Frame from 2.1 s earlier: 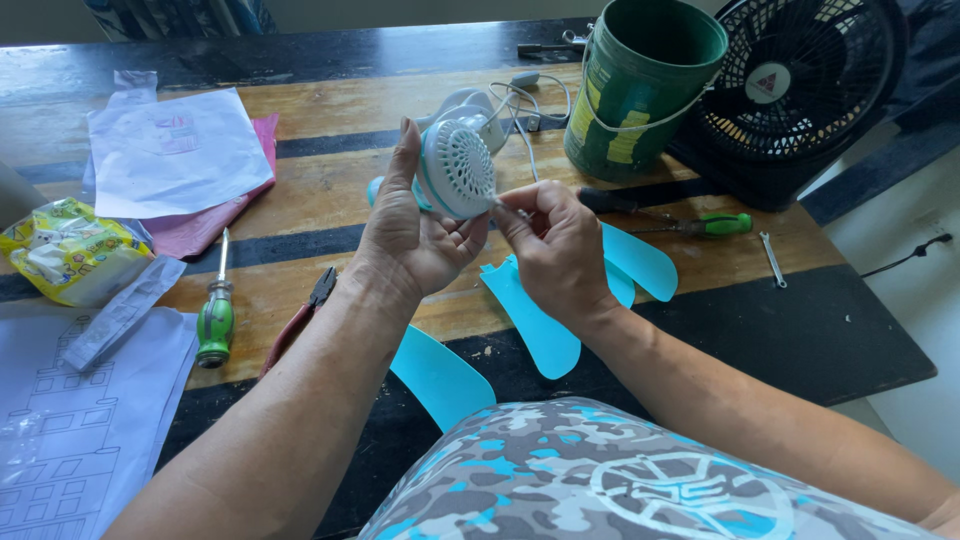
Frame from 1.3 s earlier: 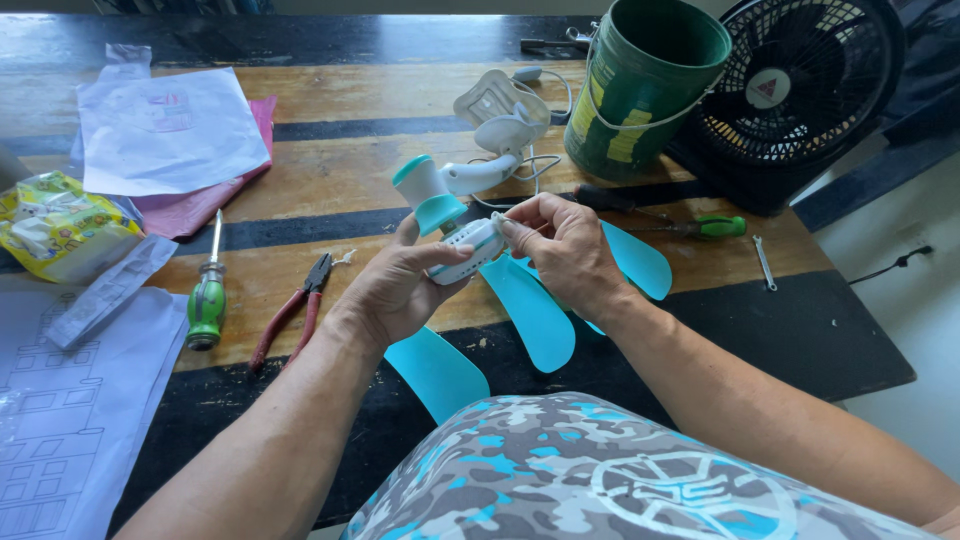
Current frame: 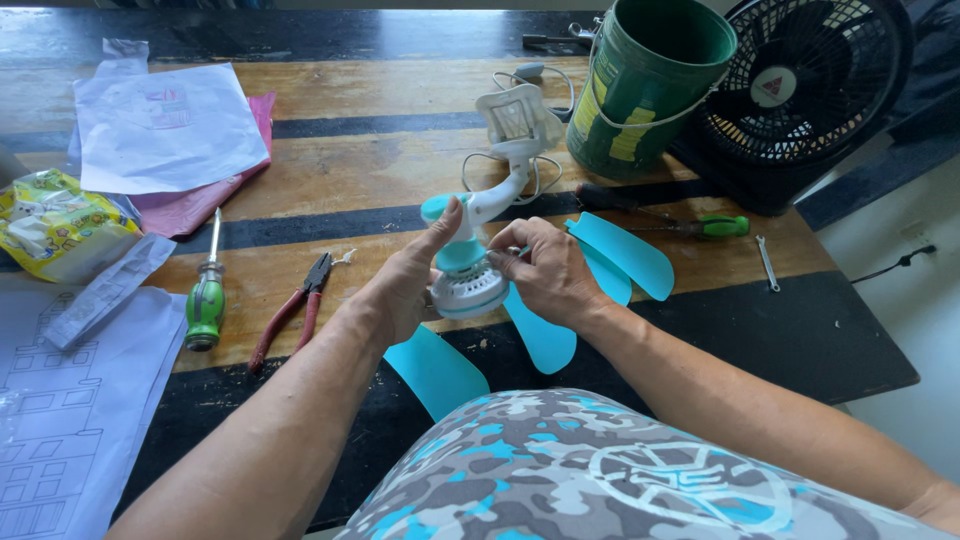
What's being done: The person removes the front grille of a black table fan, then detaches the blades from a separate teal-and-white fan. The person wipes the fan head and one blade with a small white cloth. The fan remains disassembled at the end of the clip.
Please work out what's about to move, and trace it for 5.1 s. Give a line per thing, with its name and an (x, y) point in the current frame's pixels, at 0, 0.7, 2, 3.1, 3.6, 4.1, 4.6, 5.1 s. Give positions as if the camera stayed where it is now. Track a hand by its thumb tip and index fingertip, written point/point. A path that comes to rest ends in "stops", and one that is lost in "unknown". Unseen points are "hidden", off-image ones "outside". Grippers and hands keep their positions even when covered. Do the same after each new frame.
teal-and-white clip fan body: (477, 213) (467, 212) (383, 192) (443, 216) stops
small white cloth: hidden hidden (578, 263) (577, 251) (611, 241) (613, 231) (618, 217) (634, 218)
teal fan blade: (434, 369) (434, 369) (434, 369) (507, 317) (603, 289) (611, 295) (632, 287) (651, 297)
left hand: (452, 213)/(467, 234) (434, 208)/(451, 232) (377, 227)/(377, 236) (447, 287)/(394, 284) (554, 293)/(539, 267) (536, 251)/(590, 255) (598, 257)/(553, 259) (619, 259)/(573, 259)
right hand: (487, 255)/(491, 255) (463, 242)/(468, 236) (578, 257)/(581, 266) (590, 236)/(581, 238) (612, 237)/(608, 232) (621, 228)/(611, 219) (631, 215)/(620, 205) (646, 215)/(635, 206)

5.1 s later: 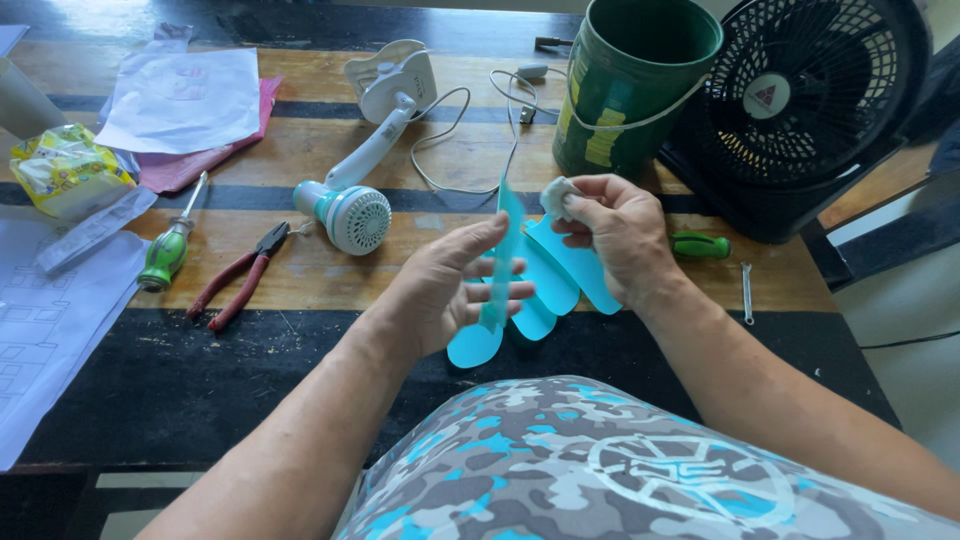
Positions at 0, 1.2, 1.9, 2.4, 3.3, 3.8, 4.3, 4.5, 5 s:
small white cloth: (558, 197) (475, 210) (522, 194) (563, 173) (533, 189) (503, 221) (485, 231) (512, 216) (483, 228)
teal fan blade: (504, 252) (480, 253) (492, 251) (474, 237) (468, 247) (459, 225) (449, 232) stops
left hand: (507, 223)/(495, 233) (458, 200)/(501, 210) (462, 216)/(501, 213) (429, 204)/(492, 210) (446, 205)/(490, 218) (446, 177)/(483, 196) (429, 188)/(464, 201) (428, 195)/(470, 203) (436, 194)/(475, 202)
right hand: (567, 194)/(563, 186) (484, 220)/(487, 211) (506, 193)/(513, 188) (562, 169)/(562, 163) (539, 179)/(533, 179) (505, 219)/(501, 211) (505, 240)/(493, 227) (515, 219)/(508, 210) (501, 228)/(497, 222)

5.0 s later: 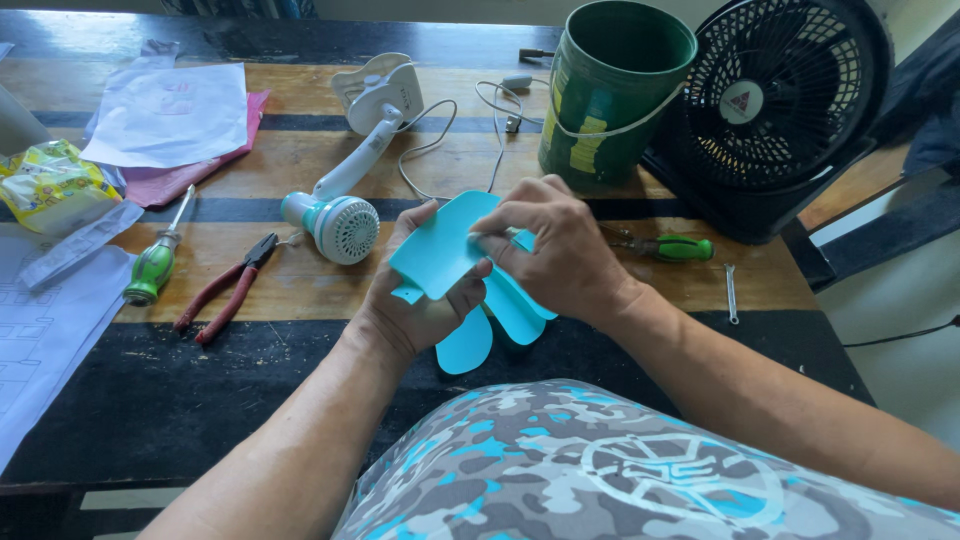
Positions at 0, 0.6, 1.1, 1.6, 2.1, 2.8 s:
small white cloth: (475, 237) (487, 214) (477, 237) (550, 182) (498, 225) (496, 190)
teal fan blade: (446, 246) (457, 253) (459, 251) (453, 248) (456, 259) (482, 260)
left hand: (429, 205)/(468, 212) (442, 202)/(479, 222) (444, 202)/(480, 227) (424, 211)/(478, 212) (445, 212)/(482, 229) (467, 206)/(497, 232)
right hand: (493, 237)/(489, 231) (481, 223)/(489, 217) (489, 240)/(494, 232) (547, 182)/(552, 178) (508, 225)/(511, 217) (494, 199)/(496, 192)

